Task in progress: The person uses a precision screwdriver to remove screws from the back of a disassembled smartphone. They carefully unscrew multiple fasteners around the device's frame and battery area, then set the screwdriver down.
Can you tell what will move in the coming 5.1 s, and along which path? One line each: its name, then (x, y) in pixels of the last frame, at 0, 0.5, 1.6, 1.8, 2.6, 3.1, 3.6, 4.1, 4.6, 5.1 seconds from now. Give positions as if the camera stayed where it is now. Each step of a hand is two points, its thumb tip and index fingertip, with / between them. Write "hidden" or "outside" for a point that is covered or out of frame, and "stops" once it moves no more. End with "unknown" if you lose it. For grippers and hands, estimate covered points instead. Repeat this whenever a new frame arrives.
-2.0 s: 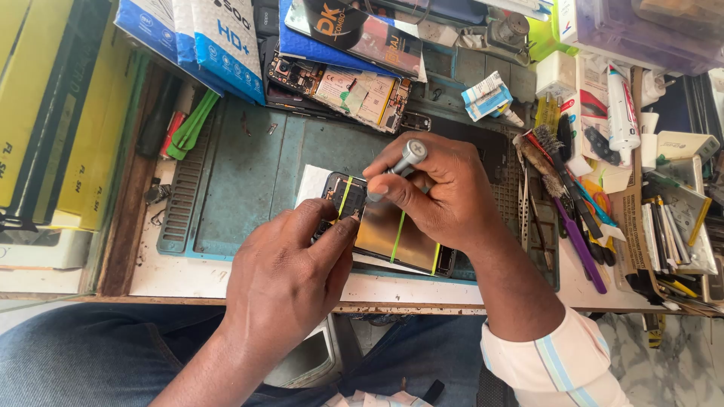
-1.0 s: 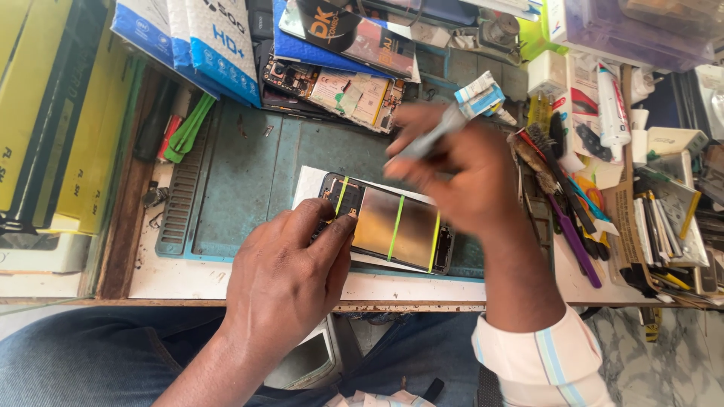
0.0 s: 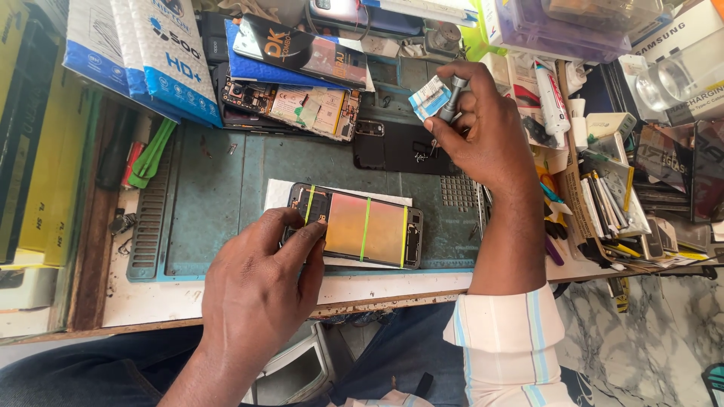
grey precision screwdriver: (448, 110) (449, 111) (353, 159) (349, 164) (347, 165) (345, 165) (340, 187) (330, 195) (329, 187) (328, 182)
left hand: (314, 250)/(315, 230) (314, 250)/(315, 230) (313, 247)/(309, 235) (312, 248)/(308, 234) (312, 247)/(306, 239) (311, 252)/(313, 229) (313, 253)/(310, 235) (311, 251)/(301, 235) (313, 250)/(301, 239) (310, 250)/(299, 241)
right hand: (430, 122)/(446, 67) (430, 124)/(446, 69) (349, 177)/(354, 102) (349, 182)/(350, 112) (345, 183)/(345, 119) (345, 185)/(344, 120) (330, 206)/(331, 162) (322, 219)/(314, 160) (332, 201)/(325, 150) (327, 200)/(316, 141)

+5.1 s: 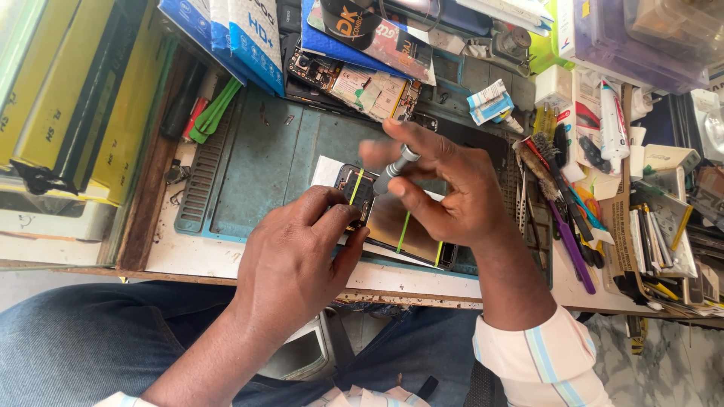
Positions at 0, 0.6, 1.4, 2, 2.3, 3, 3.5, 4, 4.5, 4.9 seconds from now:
grey precision screwdriver: (394, 170) (394, 175) (468, 120) (532, 110) (523, 118) (493, 147) (503, 145) (506, 141) (513, 119) (515, 118)
left hand: (357, 234)/(347, 224) (357, 234)/(349, 220) (357, 236)/(364, 206) (364, 233)/(363, 203) (363, 234)/(363, 204) (362, 234)/(362, 208) stops
right hand: (386, 187)/(393, 125) (378, 195)/(391, 140) (450, 123)/(496, 79) (514, 107)/(551, 62) (513, 110)/(531, 66) (470, 165)/(473, 157) (478, 160)/(480, 156) (484, 144)/(486, 142) (496, 119)/(510, 101) (500, 112)/(516, 96)

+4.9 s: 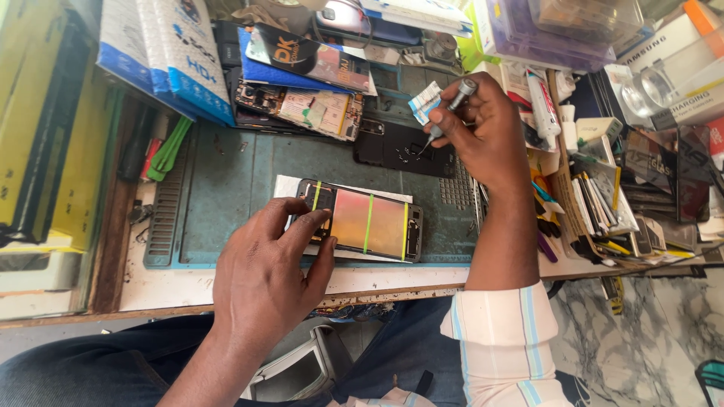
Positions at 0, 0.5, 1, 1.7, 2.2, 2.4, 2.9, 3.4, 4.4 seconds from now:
grey precision screwdriver: (447, 113) (357, 182) (349, 187) (362, 152) (354, 154) (346, 159) (353, 156) (353, 152) (449, 97)
left hand: (324, 242)/(318, 219) (320, 230)/(308, 214) (309, 232)/(309, 220) (313, 232)/(302, 192) (318, 238)/(304, 212) (319, 239)/(306, 219) stops
right hand: (432, 110)/(444, 94) (365, 192)/(373, 163) (356, 199)/(363, 170) (356, 165)/(367, 98) (337, 169)/(337, 112) (337, 175)/(337, 115) (331, 176)/(337, 119) (329, 173)/(333, 117) (430, 94)/(469, 43)

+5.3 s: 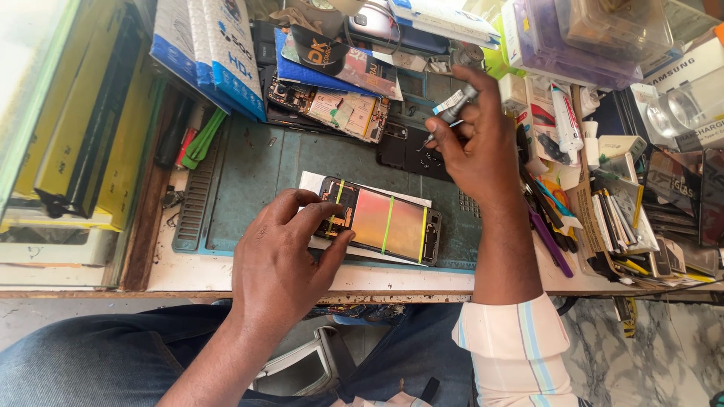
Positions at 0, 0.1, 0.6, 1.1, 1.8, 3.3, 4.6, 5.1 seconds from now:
grey precision screwdriver: (449, 113) (442, 118) (373, 167) (371, 171) (373, 172) (349, 154) (354, 147) (358, 152)
left hand: (343, 235)/(332, 214) (343, 235)/(331, 208) (335, 227)/(331, 213) (329, 229)/(332, 219) (331, 222)/(330, 215) (359, 248)/(306, 177) (358, 245)/(308, 182) (357, 247)/(313, 189)
right hand: (430, 121)/(459, 67) (425, 121)/(459, 66) (363, 186)/(380, 116) (361, 190)/(374, 122) (365, 190)/(383, 127) (348, 170)/(349, 106) (341, 162)/(347, 105) (338, 167)/(350, 111)

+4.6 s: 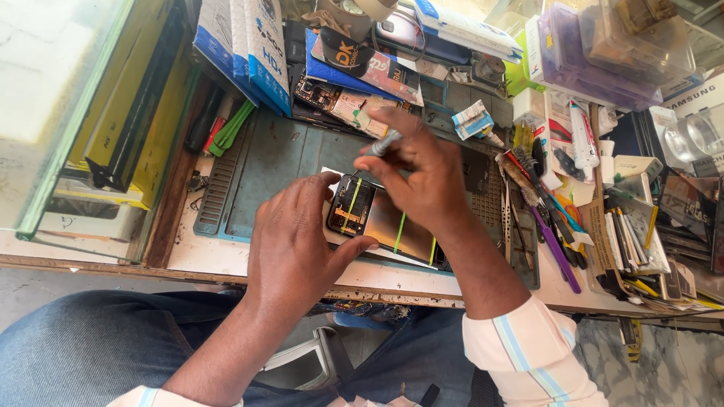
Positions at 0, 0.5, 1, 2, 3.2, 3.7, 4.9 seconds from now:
grey precision screwdriver: (379, 147) (381, 152) (430, 125) (486, 129) (397, 175) (395, 173) (388, 171)
left hand: (374, 244)/(331, 178) (374, 245)/(334, 185) (371, 245)/(348, 178) (382, 242)/(347, 183) (348, 209)/(347, 204) (343, 205)/(345, 204) (353, 252)/(317, 192)
right hand: (363, 160)/(376, 105) (360, 166)/(378, 111) (408, 135)/(448, 80) (473, 131)/(499, 78) (388, 190)/(416, 139) (388, 187)/(417, 138) (372, 189)/(399, 129)

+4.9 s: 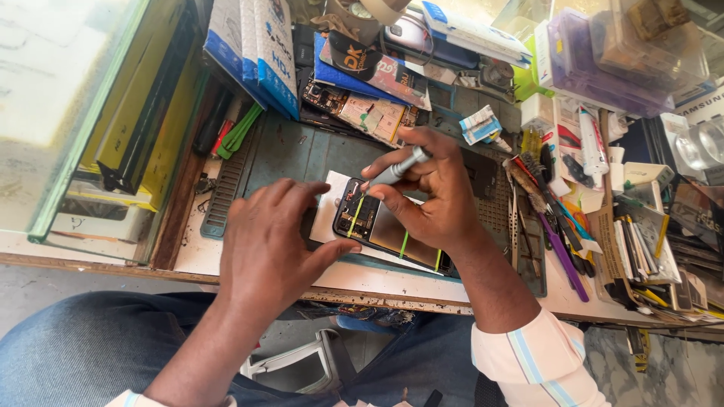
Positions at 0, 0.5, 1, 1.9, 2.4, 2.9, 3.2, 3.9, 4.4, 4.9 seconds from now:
grey precision screwdriver: (393, 173) (377, 178) (375, 180) (374, 179) (367, 183) stops
right hand: (376, 191)/(404, 132) (365, 199)/(378, 142) (364, 199)/(376, 144) (364, 198)/(378, 143) (360, 204)/(370, 141) (355, 207)/(357, 149) (354, 207)/(356, 153) (353, 201)/(357, 139) (357, 200)/(360, 145) (352, 205)/(356, 147)

